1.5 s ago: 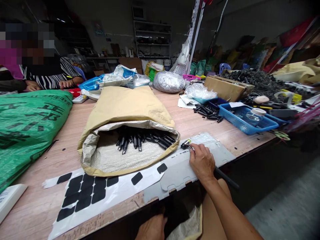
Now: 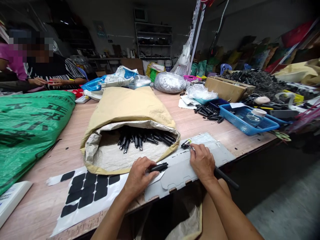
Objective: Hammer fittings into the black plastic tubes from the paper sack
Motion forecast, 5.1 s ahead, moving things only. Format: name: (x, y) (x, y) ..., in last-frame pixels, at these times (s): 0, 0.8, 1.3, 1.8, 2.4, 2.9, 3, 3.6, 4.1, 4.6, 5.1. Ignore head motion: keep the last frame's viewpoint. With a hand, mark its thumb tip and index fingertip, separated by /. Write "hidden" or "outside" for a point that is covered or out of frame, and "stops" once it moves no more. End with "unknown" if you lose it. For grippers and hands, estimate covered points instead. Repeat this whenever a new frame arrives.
small hammer with black handle: (207, 162) (182, 185) (201, 175) (214, 164) (213, 164) (213, 164) (213, 164) (214, 164) (210, 166) (184, 185) (195, 178)
black plastic tubes: (158, 168) (151, 169) (156, 165) (156, 162) (172, 222) hidden hidden hidden hidden hidden hidden
black plastic tubes: hidden hidden hidden hidden hidden hidden hidden (157, 151) (154, 167) (151, 168) (155, 167)
left hand: (157, 170)/(157, 167) (155, 169)/(157, 169) (156, 167)/(156, 168) (153, 162)/(149, 173) (168, 232)/(169, 224) (172, 159)/(173, 159) (165, 145)/(168, 142) (157, 153)/(157, 151) (156, 169)/(157, 166) (155, 170)/(155, 169) (156, 169)/(157, 166)
right hand: (193, 150)/(191, 145) (169, 172)/(160, 164) (188, 158)/(183, 150) (198, 150)/(196, 145) (197, 150)/(196, 145) (197, 150)/(196, 145) (197, 150)/(196, 145) (197, 150)/(196, 145) (195, 151)/(191, 146) (169, 170)/(160, 163) (180, 161)/(175, 155)

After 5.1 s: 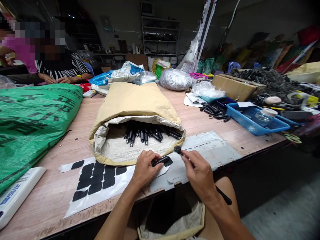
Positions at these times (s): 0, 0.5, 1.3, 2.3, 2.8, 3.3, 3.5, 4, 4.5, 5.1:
small hammer with black handle: (201, 173) (215, 163) (215, 163) (215, 164) (216, 164) (198, 177) (187, 181) (191, 181) (218, 160) (218, 160)
black plastic tubes: hidden hidden hidden (166, 134) (163, 164) (160, 163) (155, 163) (158, 163) (160, 162) (177, 215)
left hand: (161, 163)/(162, 161) (160, 156)/(161, 162) (171, 222)/(175, 211) (168, 139)/(166, 138) (163, 166)/(163, 161) (158, 166)/(162, 162) (159, 165)/(159, 166) (157, 166)/(161, 162) (160, 165)/(161, 162) (173, 218)/(174, 218)
right hand: (186, 157)/(180, 151) (199, 150)/(197, 145) (199, 150)/(197, 145) (199, 150)/(197, 145) (199, 150)/(197, 145) (183, 160)/(177, 153) (171, 168)/(164, 160) (177, 164)/(170, 157) (204, 145)/(201, 141) (203, 146)/(201, 141)

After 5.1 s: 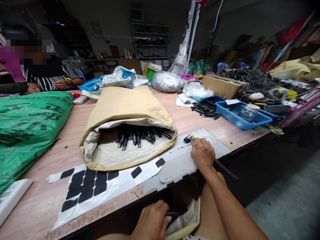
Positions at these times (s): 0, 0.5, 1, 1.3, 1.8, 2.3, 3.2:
small hammer with black handle: (209, 156) (209, 156) (209, 156) (209, 156) (202, 159) (179, 180) (203, 161)
black plastic tubes: hidden hidden (164, 133) (154, 159) (151, 164) (148, 165) (150, 160)
left hand: (167, 217)/(170, 217) (169, 146)/(170, 145) (163, 135)/(163, 134) (156, 160)/(155, 158) (153, 166)/(153, 163) (152, 166)/(153, 166) (149, 156)/(148, 168)
right hand: (194, 144)/(193, 139) (194, 144)/(193, 139) (194, 144)/(193, 139) (194, 144)/(193, 139) (188, 147)/(184, 142) (164, 166)/(156, 160) (187, 148)/(184, 143)

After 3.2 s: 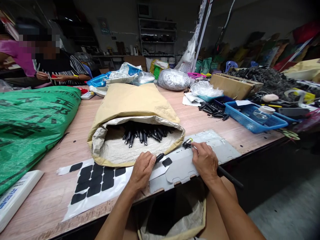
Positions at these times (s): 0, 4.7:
pile of black plastic tubes: (145, 132) (142, 147)
left hand: (156, 155)/(155, 166) (147, 131)/(144, 125)

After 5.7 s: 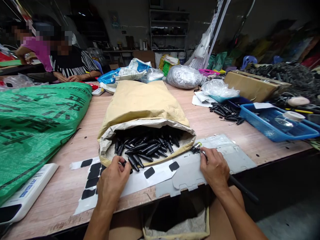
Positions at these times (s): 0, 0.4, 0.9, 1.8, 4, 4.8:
small hammer with black handle: (222, 171) (221, 169) (224, 177) (202, 200) (224, 176) (224, 177)
black plastic tube: (125, 165) (124, 164) (164, 177) (160, 178) hidden hidden
left hand: (127, 163)/(124, 164) (128, 165)/(122, 166) (166, 178)/(165, 174) (164, 178)/(164, 175) unknown
right hand: (203, 154)/(201, 148) (203, 154)/(202, 149) (210, 158)/(206, 152) (183, 182)/(174, 173) (204, 160)/(202, 153) (205, 160)/(203, 154)

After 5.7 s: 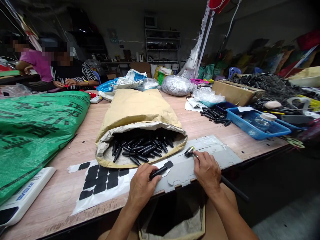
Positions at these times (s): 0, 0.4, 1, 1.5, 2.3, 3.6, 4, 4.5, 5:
small hammer with black handle: (214, 173) (205, 180) (192, 186) (213, 169) (214, 169) (214, 168) (201, 182) (190, 188) (206, 178)
left hand: (158, 175)/(158, 171) (158, 174)/(159, 172) (158, 176)/(159, 172) (159, 175)/(159, 173) (176, 222)/(177, 213) (159, 176)/(158, 174) stops
right hand: (197, 157)/(194, 152) (189, 162)/(184, 157) (176, 172)/(169, 164) (196, 155)/(193, 151) (196, 154)/(195, 149) (196, 154)/(194, 150) (185, 166)/(180, 160) (175, 177)/(166, 169) (190, 162)/(185, 156)

